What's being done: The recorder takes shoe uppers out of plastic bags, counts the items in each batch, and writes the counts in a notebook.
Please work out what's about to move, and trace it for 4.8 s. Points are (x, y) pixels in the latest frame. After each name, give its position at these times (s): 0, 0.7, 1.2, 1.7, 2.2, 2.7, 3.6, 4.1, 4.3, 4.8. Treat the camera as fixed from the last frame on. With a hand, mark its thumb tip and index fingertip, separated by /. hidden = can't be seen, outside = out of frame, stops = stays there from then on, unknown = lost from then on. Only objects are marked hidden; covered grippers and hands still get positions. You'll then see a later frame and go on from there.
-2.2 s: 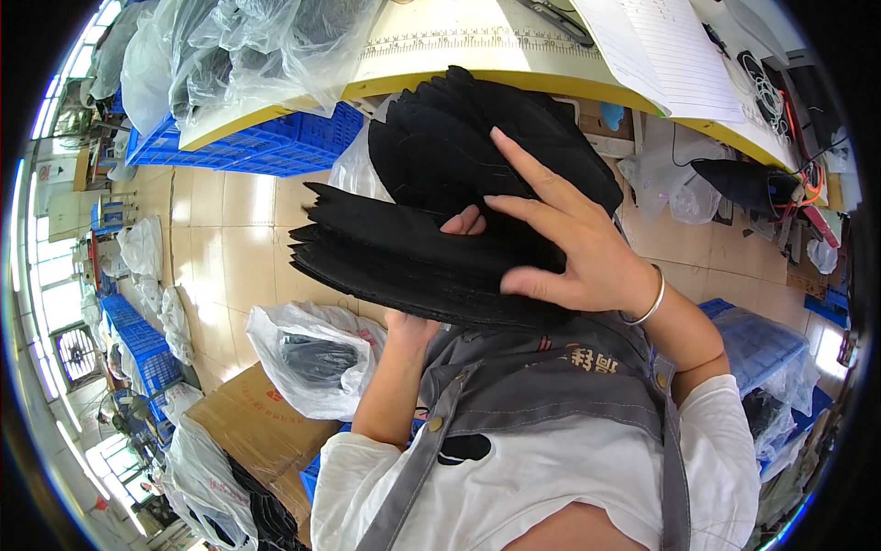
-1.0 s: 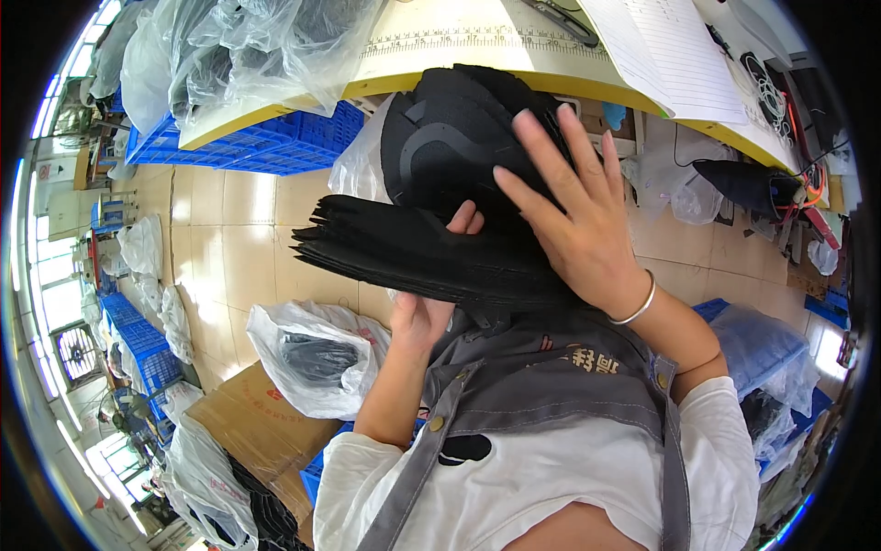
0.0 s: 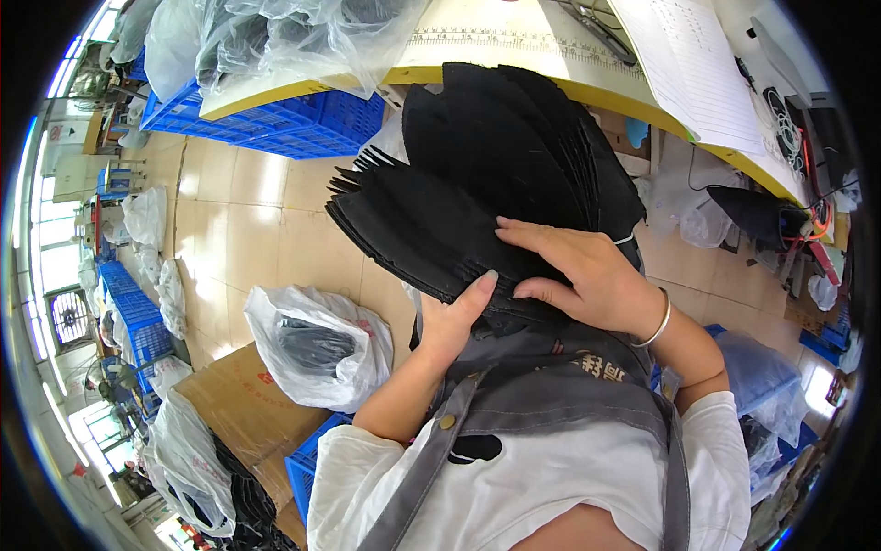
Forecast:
stack of black shoe uppers: (475, 193) (482, 191) (484, 188) (483, 189) (485, 187) (485, 188) (477, 187) (480, 188) (483, 185) (495, 181)
left hand: (486, 275)/(465, 234) (487, 279)/(470, 225) (488, 278)/(472, 222) (481, 276)/(466, 229) (481, 273)/(469, 228) (477, 278)/(466, 228) (482, 283)/(472, 233) (488, 276)/(470, 227) (503, 271)/(481, 221) (548, 266)/(516, 212)
right hand: (521, 293)/(513, 234) (538, 264)/(518, 210) (537, 270)/(515, 227) (524, 302)/(511, 239) (532, 280)/(512, 236) (531, 278)/(505, 233) (540, 271)/(502, 227) (550, 254)/(511, 208) (566, 226)/(529, 163) (580, 199)/(544, 152)

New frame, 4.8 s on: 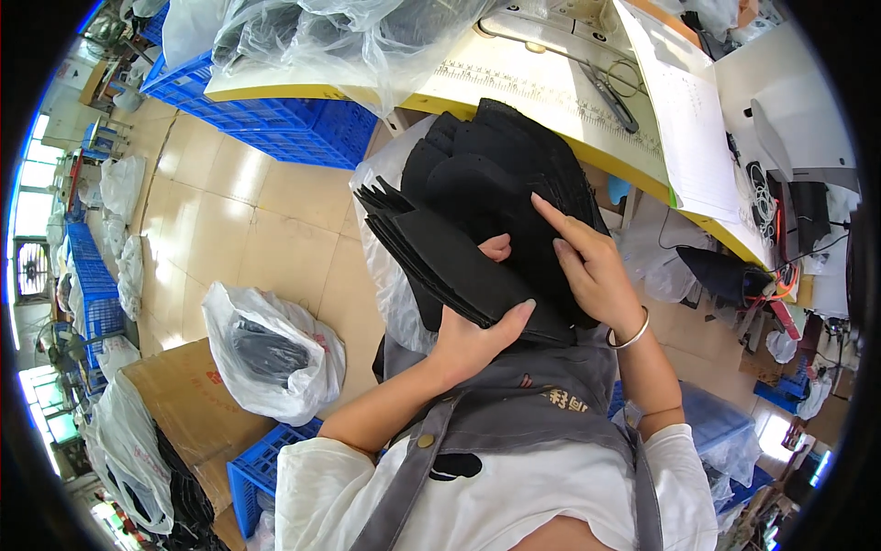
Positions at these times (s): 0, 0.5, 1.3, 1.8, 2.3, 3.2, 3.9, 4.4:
stack of black shoe uppers: (489, 220) (515, 213) (543, 214) (554, 322) (561, 315) (588, 238) (570, 254) (519, 226)
clear plastic bag: (388, 248) (388, 248) (388, 248) (388, 248) (388, 248) (437, 228) (439, 219) (378, 188)
left hand: (527, 306)/(503, 252) (566, 269)/(535, 227) (590, 280)/(567, 248) (581, 364)/(588, 348) (577, 378)/(595, 360) (602, 279)/(587, 258) (606, 288)/(594, 264) (551, 271)/(533, 238)
right hand: (563, 247)/(539, 200) (574, 239)/(566, 219) (611, 224)/(611, 189) (638, 293)/(597, 243) (485, 216)/(452, 203) (477, 185)/(454, 182) (512, 195)/(484, 162) (763, 202)/(767, 199)

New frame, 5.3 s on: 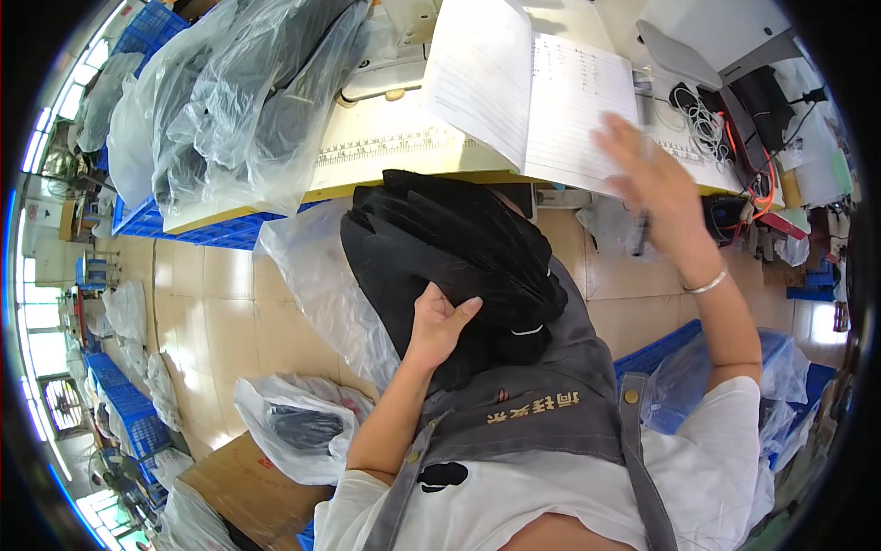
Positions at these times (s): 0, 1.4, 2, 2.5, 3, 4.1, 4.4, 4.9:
lined notebook: (530, 96) (535, 136) (529, 132) stops
clear pen with black grip: (643, 207) (550, 150) (617, 73) (630, 78) (624, 75) stops
left hand: (476, 298)/(466, 275) (488, 348)/(484, 280) (491, 339)/(485, 261) (490, 340)/(487, 268) (490, 328)/(483, 261) stops
right hand: (620, 178)/(612, 132) (545, 166)/(536, 150) (596, 47)/(580, 75) (560, 69)/(578, 98) (559, 75)/(585, 101) stops

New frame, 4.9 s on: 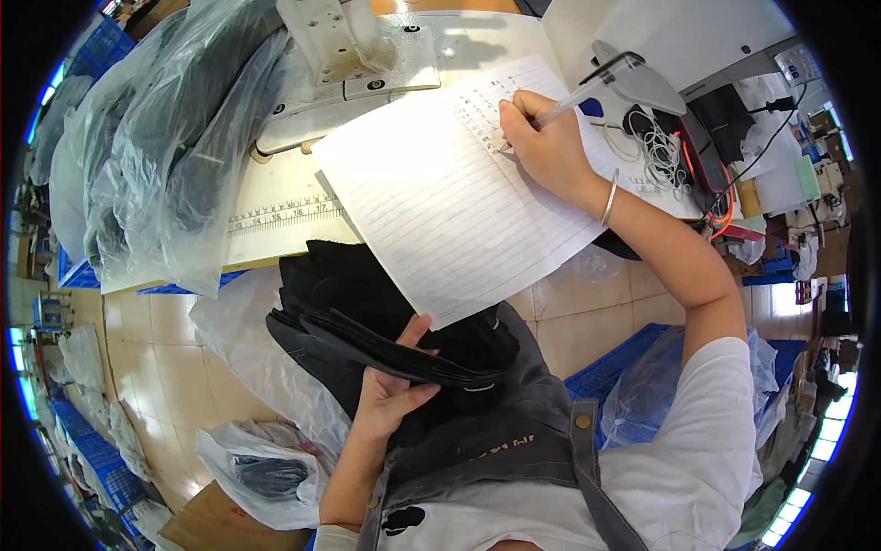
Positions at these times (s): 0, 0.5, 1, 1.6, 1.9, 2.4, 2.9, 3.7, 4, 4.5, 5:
stack of black shoe uppers: (383, 331) (383, 331) (381, 330) (394, 316) (398, 312) (391, 317) (398, 330) (398, 308) (398, 307) (385, 329) (397, 338)
clear pen with black grip: (573, 99) (574, 91) (591, 95) (598, 94) (620, 101) (629, 117) (629, 95) (651, 99) (659, 104) (638, 100) (624, 99)
left hand: (434, 392)/(420, 323) (434, 392)/(423, 326) (457, 371)/(451, 342) (465, 320)/(454, 328) (466, 325)/(458, 337) (465, 331)/(458, 324) (456, 339)/(447, 334) (479, 335)/(476, 318) (479, 345)/(475, 326) (464, 343)/(455, 335) (446, 346)/(440, 361)
right hand: (498, 111)/(526, 136) (511, 103)/(528, 132) (526, 83)/(539, 114) (533, 68)/(540, 98) (551, 78)/(553, 75) (569, 86)/(561, 83) (565, 79)/(564, 109) (595, 69)/(591, 95) (593, 71)/(590, 99) (575, 82)/(583, 111) (554, 88)/(570, 117)

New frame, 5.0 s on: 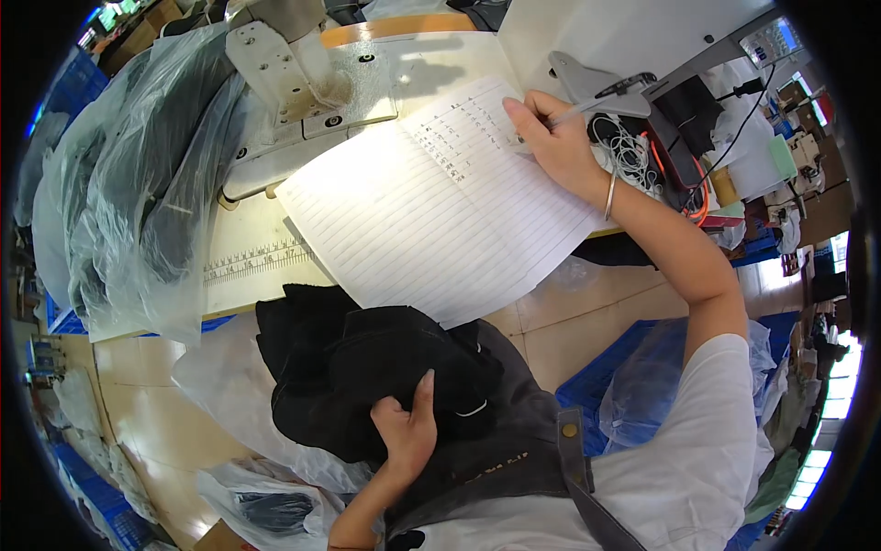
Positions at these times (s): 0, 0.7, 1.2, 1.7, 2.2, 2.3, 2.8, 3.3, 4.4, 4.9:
stack of black shoe uppers: (379, 372) (378, 371) (378, 368) (366, 369) (361, 372) (355, 375) (343, 397) (348, 428) (362, 432) (351, 425)
clear pen with black grip: (584, 107) (579, 111) (577, 110) (588, 120) (564, 144) (576, 181) (499, 407) (498, 416) (480, 423) (486, 416)
left hand: (428, 375)/(424, 389) (428, 375)/(425, 391) (429, 376)/(426, 384) (427, 377)/(417, 386) (422, 407)/(413, 394) (413, 406)/(407, 405) (411, 431)/(398, 410) (409, 448)/(384, 423) (388, 459)/(381, 440) (401, 459)/(391, 428)
right hand: (512, 105)/(530, 132) (506, 114)/(529, 136) (505, 113)/(530, 135) (510, 106)/(528, 129) (505, 100)/(496, 83) (506, 132)/(484, 111) (443, 407)/(421, 373) (441, 432)/(415, 402) (443, 425)/(428, 430) (440, 435)/(440, 423)

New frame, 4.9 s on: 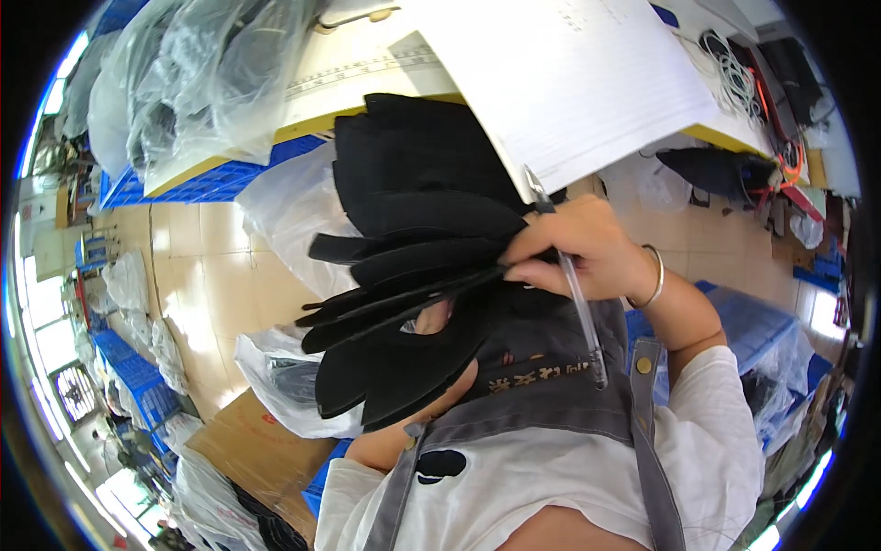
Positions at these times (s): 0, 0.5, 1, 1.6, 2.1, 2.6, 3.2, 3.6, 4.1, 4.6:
stack of black shoe uppers: (413, 262) (423, 221) (439, 213) (428, 213) (430, 210) (428, 211) (440, 213) (450, 213) (452, 216) (384, 224)
clear pen with black grip: (569, 273) (625, 319) (666, 2) (666, 1) outside (666, 1) (641, 20) (664, 53) stops
left hand: (455, 322)/(454, 283) (455, 285)/(455, 271) (461, 228)/(437, 203) (461, 235)/(439, 210) (464, 234)/(444, 209) (466, 234)/(442, 208) (438, 278)/(427, 233) (369, 223)/(339, 194) (375, 204)/(336, 182) (464, 314)/(455, 264)
right hand: (513, 285)/(517, 269) (570, 325)/(571, 280) outside/(602, 19) outside/(621, 21) outside/(614, 21) outside/(617, 19) outside (664, 24)/(633, 2) (551, 245)/(562, 189) (449, 332)/(438, 275)

